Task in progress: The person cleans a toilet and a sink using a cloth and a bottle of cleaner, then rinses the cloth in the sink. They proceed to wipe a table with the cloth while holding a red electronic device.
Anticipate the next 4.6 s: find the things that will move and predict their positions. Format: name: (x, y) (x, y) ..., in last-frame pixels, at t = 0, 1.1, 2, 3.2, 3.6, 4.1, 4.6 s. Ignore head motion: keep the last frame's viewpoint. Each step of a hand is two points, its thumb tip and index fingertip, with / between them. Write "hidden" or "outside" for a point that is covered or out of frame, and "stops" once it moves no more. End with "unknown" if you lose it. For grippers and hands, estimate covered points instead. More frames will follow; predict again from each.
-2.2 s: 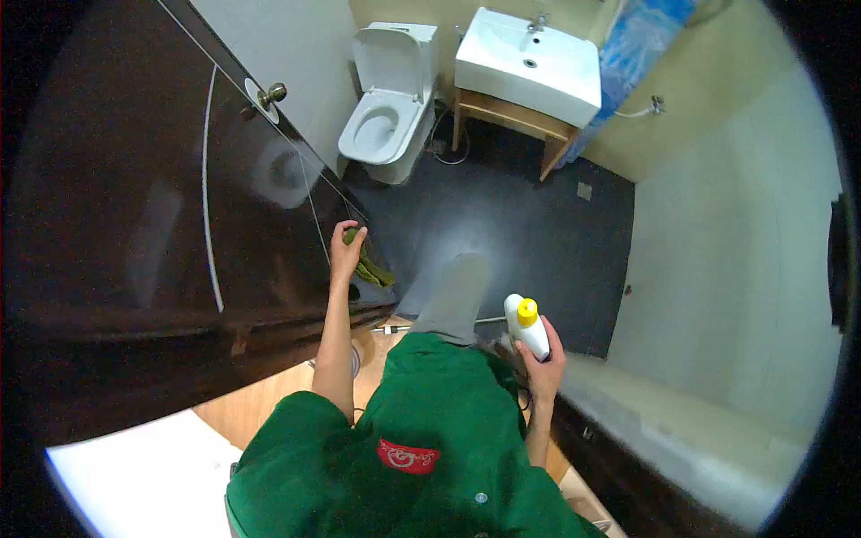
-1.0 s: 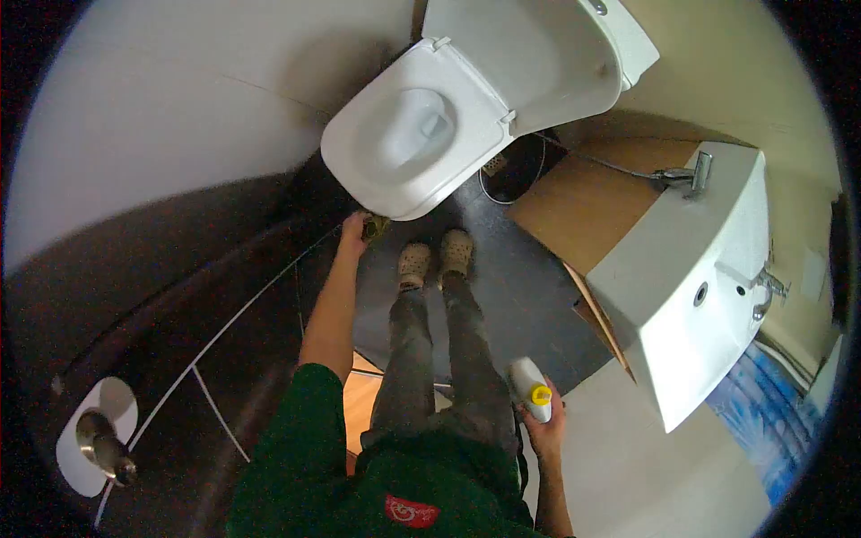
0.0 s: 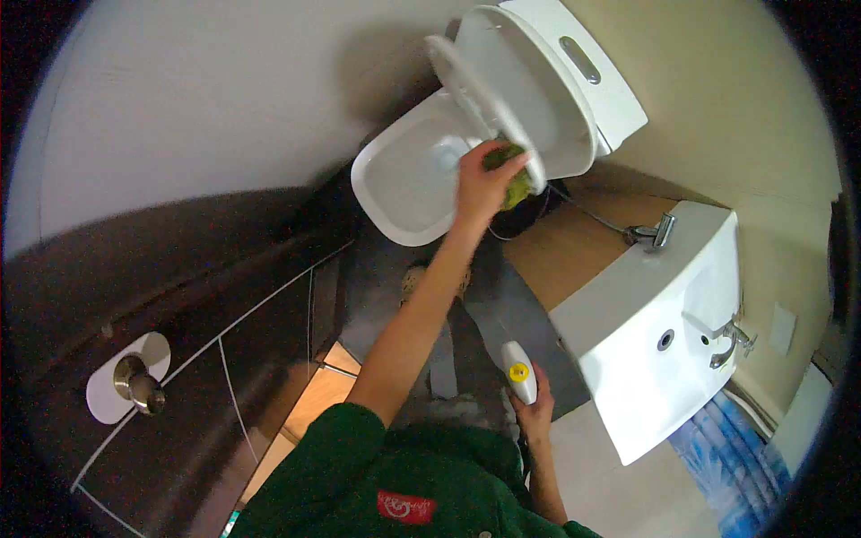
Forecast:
green cleaning cloth: (511, 178) (288, 243) (296, 287) (610, 527) (536, 507) (464, 476) hidden
white cleaner bottle with yellow cap: (519, 371) (408, 207) (419, 229) outside (556, 512) (419, 493) (388, 502)
white toilet seat: (487, 110) (510, 101) stops
left hand: (527, 158)/(514, 151) (261, 284)/(263, 271) (255, 305)/(254, 291) outside (543, 527)/(546, 506) (431, 503)/(392, 494) (395, 508)/(379, 504)
right hand: (509, 394)/(533, 367) (397, 172)/(402, 176) (396, 229)/(428, 212) outside (640, 520)/(652, 505) (709, 378)/(730, 368) (707, 386)/(715, 376)

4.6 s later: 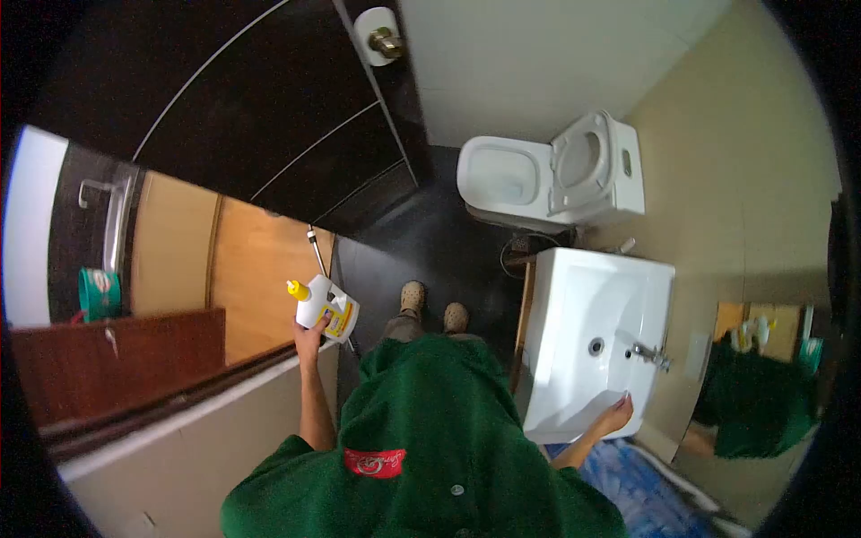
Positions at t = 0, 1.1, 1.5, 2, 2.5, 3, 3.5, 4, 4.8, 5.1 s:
green cleaning cloth: hidden hidden hidden hidden hidden (116, 238) (111, 251) (110, 276) (110, 198) (111, 183)
white cleaner bottle with yellow cap: (326, 308) (242, 301) (225, 281) (161, 220) (129, 198) (80, 230) (116, 277) (111, 297) (104, 323) (104, 323)
teal plastic bucket: (100, 293) (100, 293) (100, 293) (100, 293) (100, 293) (100, 293) (115, 272) (113, 305) (113, 317) (113, 317)
left hand: (327, 314)/(312, 308) (223, 298)/(221, 313) (200, 273)/(200, 284) (143, 218)/(143, 223) (119, 204)/(120, 204) (108, 244)/(112, 241) (106, 265)/(109, 256) (105, 289)/(106, 283) (100, 200)/(100, 200) (111, 203)/(111, 203)
right hand: (622, 401)/(630, 397) (369, 216)/(373, 207) (342, 194)/(351, 192) (257, 164)/(262, 162) (113, 198)/(116, 193) (64, 216)/(67, 218) (97, 280)/(100, 272) (85, 287)/(82, 287) (117, 201)/(115, 203) (112, 163)/(110, 166)

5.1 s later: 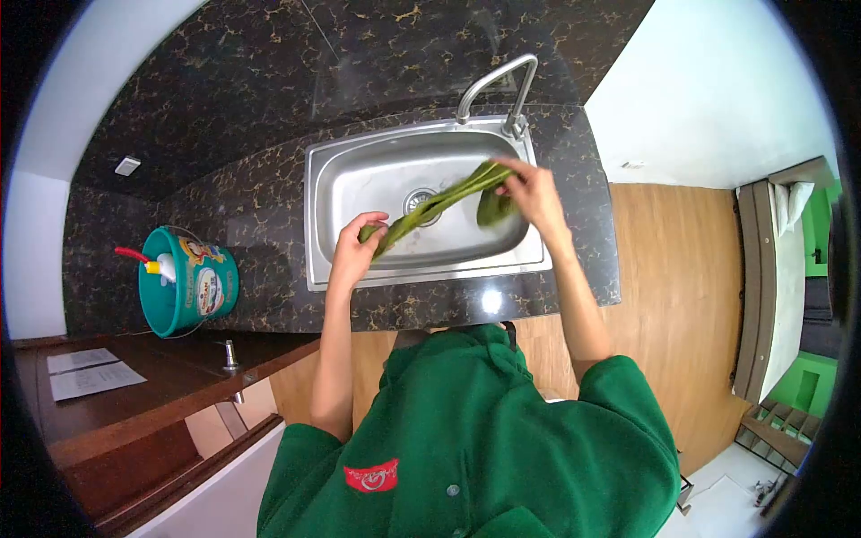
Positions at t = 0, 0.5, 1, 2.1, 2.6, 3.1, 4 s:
green cleaning cloth: (444, 202) (490, 202) (463, 172) (442, 256) (479, 249) (441, 256) (397, 197)
left hand: (384, 230)/(385, 217) (368, 271)/(365, 261) (329, 274)/(318, 272) stops
right hand: (510, 178)/(497, 160) (535, 203)/(533, 186) (453, 168)/(474, 152) (450, 259)/(438, 254) (488, 262)/(489, 259) (452, 271)/(444, 261) (386, 187)/(376, 172)

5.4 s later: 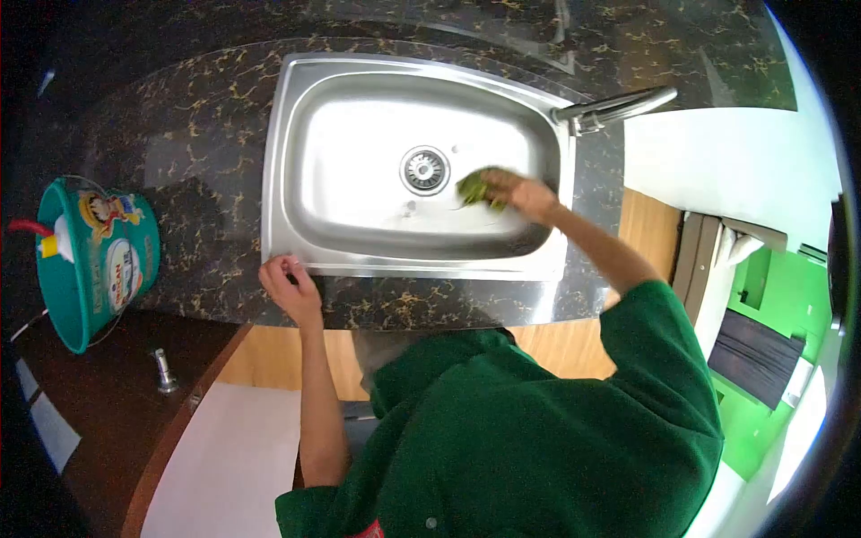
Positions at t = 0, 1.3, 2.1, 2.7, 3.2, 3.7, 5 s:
green cleaning cloth: (479, 188) (456, 116) (303, 201) (345, 241) (510, 126) (441, 77) (339, 172)
left hand: (293, 259)/(289, 260) (293, 262)/(289, 262) (285, 264)/(286, 264) (280, 272)/(288, 270) (283, 268)/(289, 268) (286, 265)/(289, 266) (263, 284)/(267, 280)
right hand: (513, 194)/(486, 188) (475, 121)/(467, 115) (310, 218)/(298, 192) (366, 250)/(362, 245) (519, 134)/(505, 122) (450, 87)/(438, 62) (275, 254)/(275, 251)

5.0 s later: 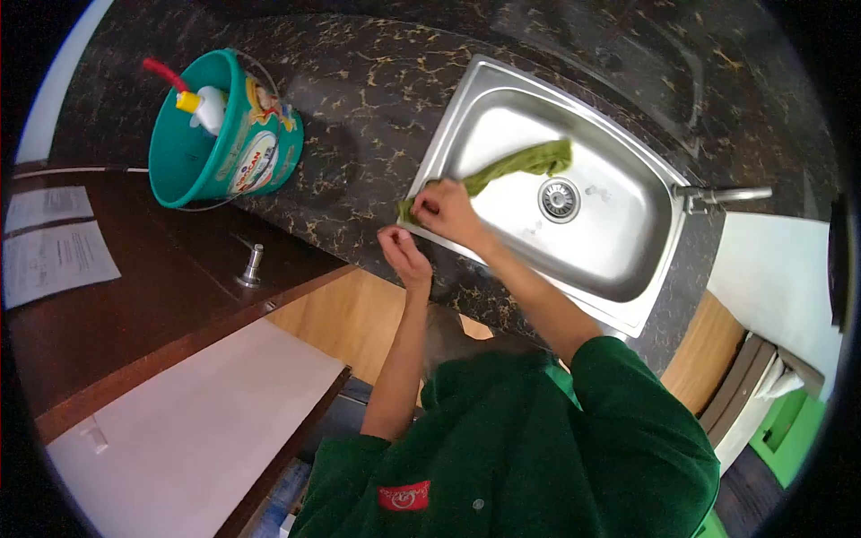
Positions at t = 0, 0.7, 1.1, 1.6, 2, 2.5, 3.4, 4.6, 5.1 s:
green cleaning cloth: (504, 167) (617, 246) (636, 247) (606, 248) (633, 231) (656, 237) (642, 190) (636, 201) (619, 200)
left hand: (400, 232)/(402, 231) (403, 229)/(408, 230) (480, 226)/(474, 223) (591, 265)/(586, 244) (655, 198)/(646, 175) (684, 201)/(671, 181) (612, 173)/(608, 170) (651, 187)/(651, 192) (636, 200)/(631, 205)
right hand: (421, 212)/(421, 209) (667, 258)/(670, 257) (616, 299)/(619, 296) (699, 206)/(686, 200) (676, 199)/(666, 196) (680, 220)/(697, 202) (674, 197)/(673, 180) (656, 179)/(624, 176) (608, 184)/(604, 183)

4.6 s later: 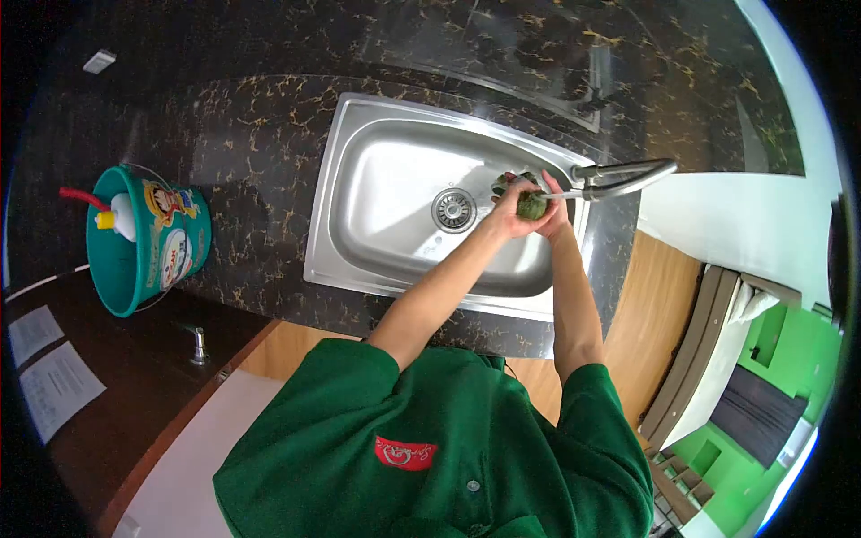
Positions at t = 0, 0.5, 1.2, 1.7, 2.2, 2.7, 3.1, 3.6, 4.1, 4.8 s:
green cleaning cloth: (526, 200) (509, 203) (511, 202) (524, 199) (532, 198) (529, 194) (543, 216) (548, 262) (541, 260) (534, 246)
round metal sink strainer: (453, 210) (453, 210) (453, 210) (453, 210) (458, 209) (490, 204) (508, 201) (528, 189) (522, 203) (481, 200)
left hand: (538, 185)/(541, 188) (527, 199)/(522, 205) (526, 215)/(509, 206) (470, 210)/(473, 206) (450, 208)/(449, 208) (491, 209)/(488, 199) (507, 210)/(506, 200) (525, 198)/(524, 187) (520, 211)/(521, 199) (481, 205)/(483, 196)
right hand: (545, 174)/(510, 178) (494, 191)/(491, 189) (502, 177)/(505, 181) (515, 199)/(515, 194) (514, 188)/(519, 192) (524, 198)/(517, 189) (524, 209)/(536, 209) (536, 247)/(541, 249) (531, 246)/(535, 248) (524, 247)/(537, 224)

